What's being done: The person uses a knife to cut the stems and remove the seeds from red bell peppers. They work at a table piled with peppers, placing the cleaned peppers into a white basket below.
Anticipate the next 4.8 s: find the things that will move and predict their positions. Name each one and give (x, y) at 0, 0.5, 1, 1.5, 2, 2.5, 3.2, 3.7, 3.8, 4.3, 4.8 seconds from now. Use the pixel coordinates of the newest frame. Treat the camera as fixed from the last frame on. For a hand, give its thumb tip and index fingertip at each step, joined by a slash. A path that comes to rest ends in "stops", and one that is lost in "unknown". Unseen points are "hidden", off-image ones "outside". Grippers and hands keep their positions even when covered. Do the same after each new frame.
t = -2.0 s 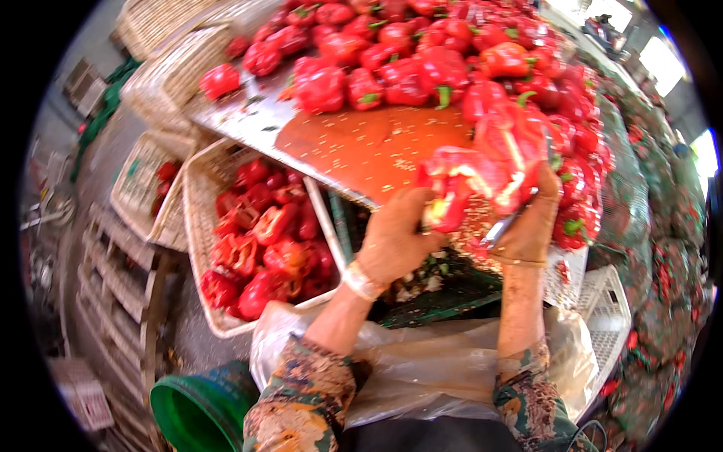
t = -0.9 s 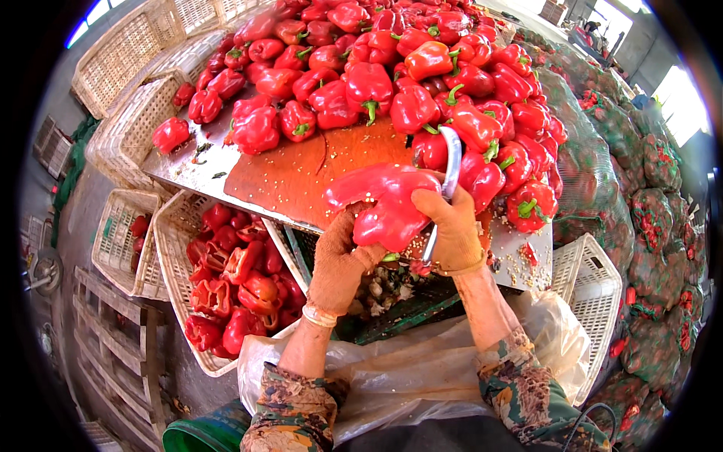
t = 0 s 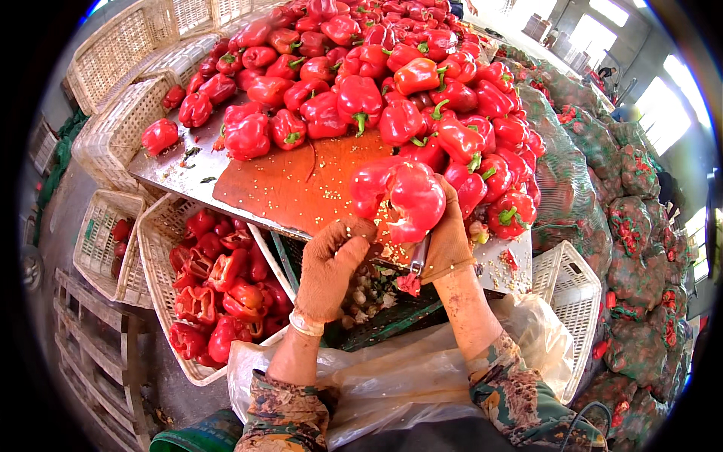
curved knife: (421, 251) (347, 152) (479, 195) (459, 192) (419, 216) (405, 209) (423, 254) (414, 193) (398, 200) (396, 195) (404, 191)
split red bell pepper: (399, 198) (203, 240) (220, 251) hidden hidden hidden hidden hidden hidden hidden hidden
large red bell pepper: (465, 186) (465, 186) (449, 193) (402, 204) (384, 212) (386, 216) (381, 217) (380, 219) (381, 221) (378, 221) (384, 220)
left hand: (362, 243)/(370, 233) (340, 241)/(345, 237) (367, 230)/(366, 217) (371, 206)/(358, 184) (378, 214)/(355, 195) (378, 216)/(360, 196) (366, 215)/(350, 197) (363, 232)/(351, 205) (363, 236)/(352, 208) (368, 237)/(350, 212) (363, 228)/(355, 210)
right hand: (440, 184)/(419, 180) (322, 143)/(318, 140) (458, 192)/(461, 185) (429, 200)/(429, 194) (403, 226)/(405, 219) (412, 229)/(415, 225) (427, 286)/(432, 288) (403, 222)/(413, 199) (389, 222)/(397, 191) (382, 221)/(388, 190) (388, 212)/(391, 191)

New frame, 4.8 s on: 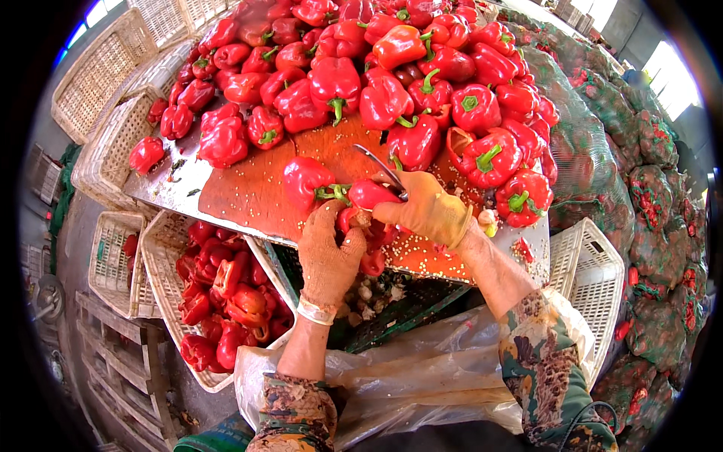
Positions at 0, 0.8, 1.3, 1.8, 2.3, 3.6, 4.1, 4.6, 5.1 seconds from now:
curved knife: (393, 181) (443, 200) (445, 207) (451, 212) (440, 213) (432, 210) (447, 201) (454, 202) (447, 201)
large red bell pepper: (372, 217) (397, 214) (397, 220) (397, 230) (413, 221) (410, 224) (393, 228) (413, 219) (410, 220)
pepper core with green stem: (345, 206) (354, 213) (354, 200) (343, 198) (341, 190) (343, 203) (349, 222) (348, 198) (353, 205)
left hand: (351, 227)/(341, 207) (339, 235)/(339, 202) (353, 218)/(351, 193) (347, 197)/(334, 183) (395, 224)/(392, 178) (397, 243)/(405, 211) (322, 217)/(317, 205) (375, 246)/(380, 201) (385, 246)/(385, 231)
right hand: (376, 208)/(379, 182) (425, 201)/(412, 195) (414, 230)/(409, 206) (430, 228)/(422, 205) (414, 221)/(414, 209) (416, 220)/(410, 206) (424, 212)/(420, 194) (428, 218)/(421, 196) (417, 221)/(418, 196)

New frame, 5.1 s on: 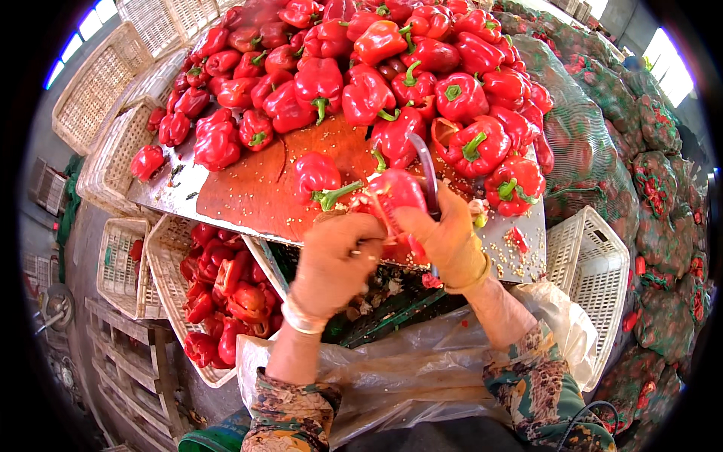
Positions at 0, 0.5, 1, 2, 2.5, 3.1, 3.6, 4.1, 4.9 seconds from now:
curved knife: (430, 192) (449, 190) (448, 192) (496, 148) (468, 142) (441, 182) (516, 150) (465, 144) (348, 140)
large red bell pepper: (393, 212) (395, 214) (397, 211) (429, 181) (401, 182) (401, 173) (453, 166) (421, 214) (210, 266)
pepper core with green stem: (336, 200) (352, 192) (355, 184) (356, 195) (352, 193) (346, 190) (353, 186) (318, 231) (318, 231)
left hand: (369, 239)/(369, 224) (335, 223)/(347, 198) (371, 233)/(361, 197) (357, 227)/(358, 209) (359, 225)/(363, 193) (366, 218)/(357, 197) (371, 219)/(361, 201) (386, 245)/(379, 207) (182, 257)/(154, 239)
right hand: (400, 213)/(402, 188) (409, 225)/(418, 176) (416, 228)/(425, 175) (464, 162)/(452, 143) (423, 179)/(414, 148) (433, 208)/(443, 162) (487, 171)/(486, 145) (457, 202)/(444, 164) (322, 165)/(333, 142)

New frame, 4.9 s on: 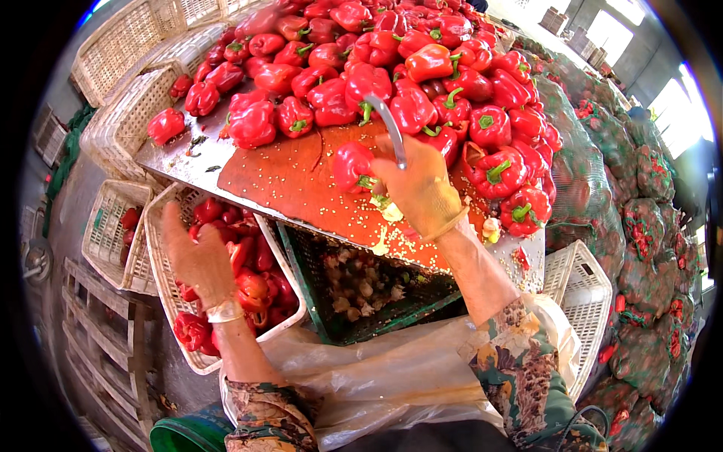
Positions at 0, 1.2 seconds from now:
curved knife: (395, 145) (389, 202)
small red bell pepper: (354, 167) (384, 196)
left hand: (197, 228)/(170, 203) (337, 210)/(351, 176)
right hand: (370, 162)/(378, 144) (398, 214)/(409, 207)

